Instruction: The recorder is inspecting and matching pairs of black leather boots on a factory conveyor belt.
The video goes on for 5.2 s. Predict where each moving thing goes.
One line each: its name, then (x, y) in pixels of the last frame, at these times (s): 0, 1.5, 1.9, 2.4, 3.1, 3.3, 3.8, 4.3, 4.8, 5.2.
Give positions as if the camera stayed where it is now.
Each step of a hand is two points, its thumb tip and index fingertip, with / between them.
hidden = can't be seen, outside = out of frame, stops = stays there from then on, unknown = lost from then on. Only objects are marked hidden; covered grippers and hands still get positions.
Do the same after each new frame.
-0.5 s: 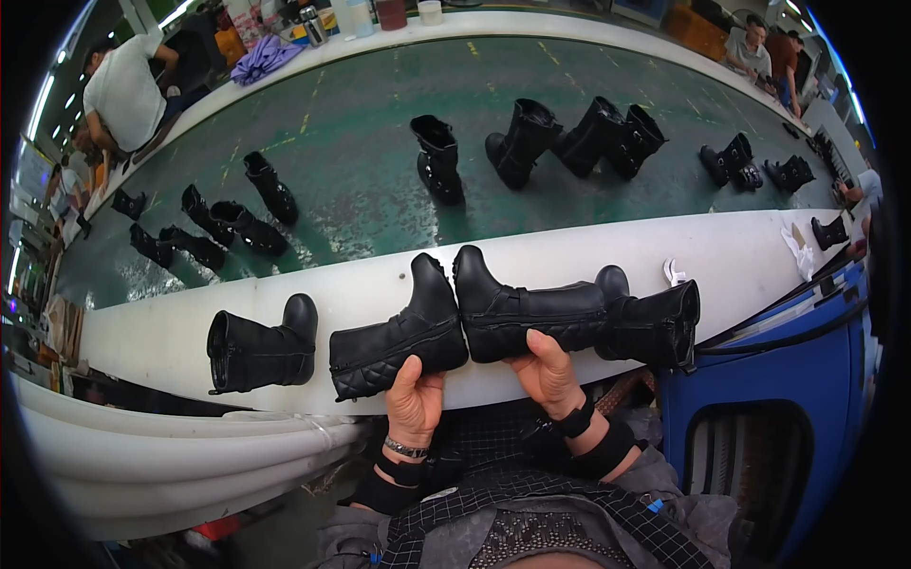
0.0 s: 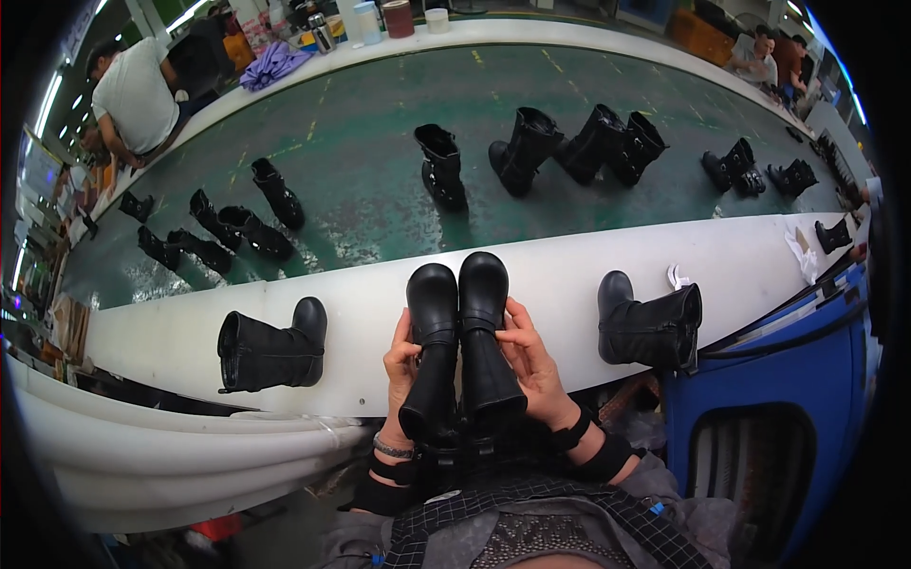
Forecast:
black leather buckled boot: (431, 349) (419, 293) (430, 291) (433, 291) (439, 289) (442, 290) (449, 309) (433, 363) (371, 232) (337, 193)
black leather buckled boot: (487, 341) (523, 257) (523, 268) (527, 268) (535, 270) (532, 269) (542, 284) (486, 319) (408, 236) (345, 162)
left hand: (449, 366)/(423, 346) (397, 335)/(412, 319) (407, 333)/(423, 316) (412, 333)/(427, 316) (418, 335)/(436, 316) (423, 336)/(439, 318) (422, 348)/(447, 316) (424, 357)/(446, 322) (393, 336)/(403, 308) (424, 374)/(395, 357)
right hand: (499, 376)/(497, 335) (559, 288)/(534, 282) (555, 299)/(530, 295) (558, 300)/(533, 296) (563, 302)/(539, 296) (560, 305)/(540, 294) (570, 307)/(532, 295) (527, 388)/(534, 295) (367, 201)/(386, 175) (348, 202)/(360, 171)

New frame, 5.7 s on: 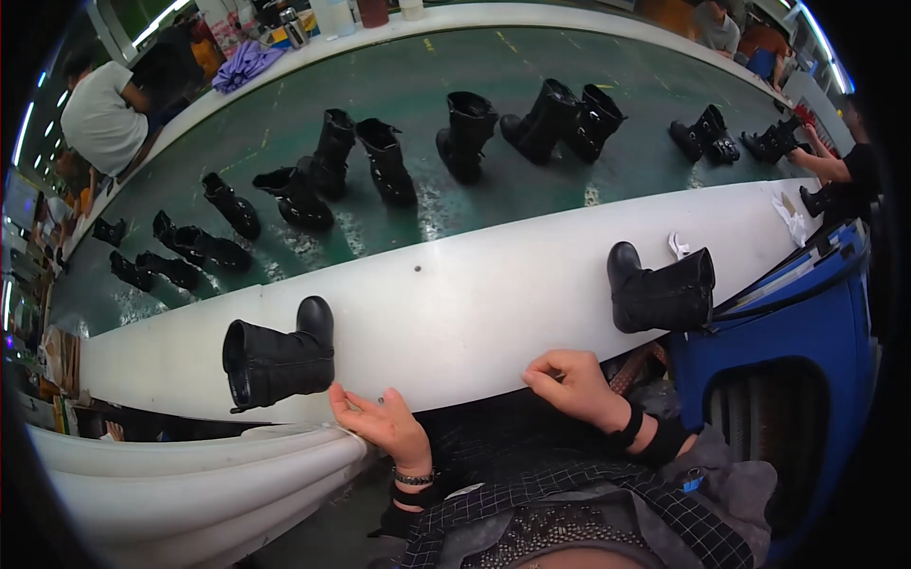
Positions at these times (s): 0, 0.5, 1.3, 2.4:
black leather buckled boot: (282, 360) (307, 367) (499, 348) (580, 328)
black leather buckled boot: (659, 292) (700, 299) (660, 305) (621, 321)
left hand: (391, 394)/(333, 387) (336, 361)/(295, 370) (456, 366)/(445, 327) (527, 366)/(505, 343)
right hand: (526, 374)/(532, 375) (630, 326)/(660, 300) (610, 310)/(582, 288) (569, 343)/(561, 306)

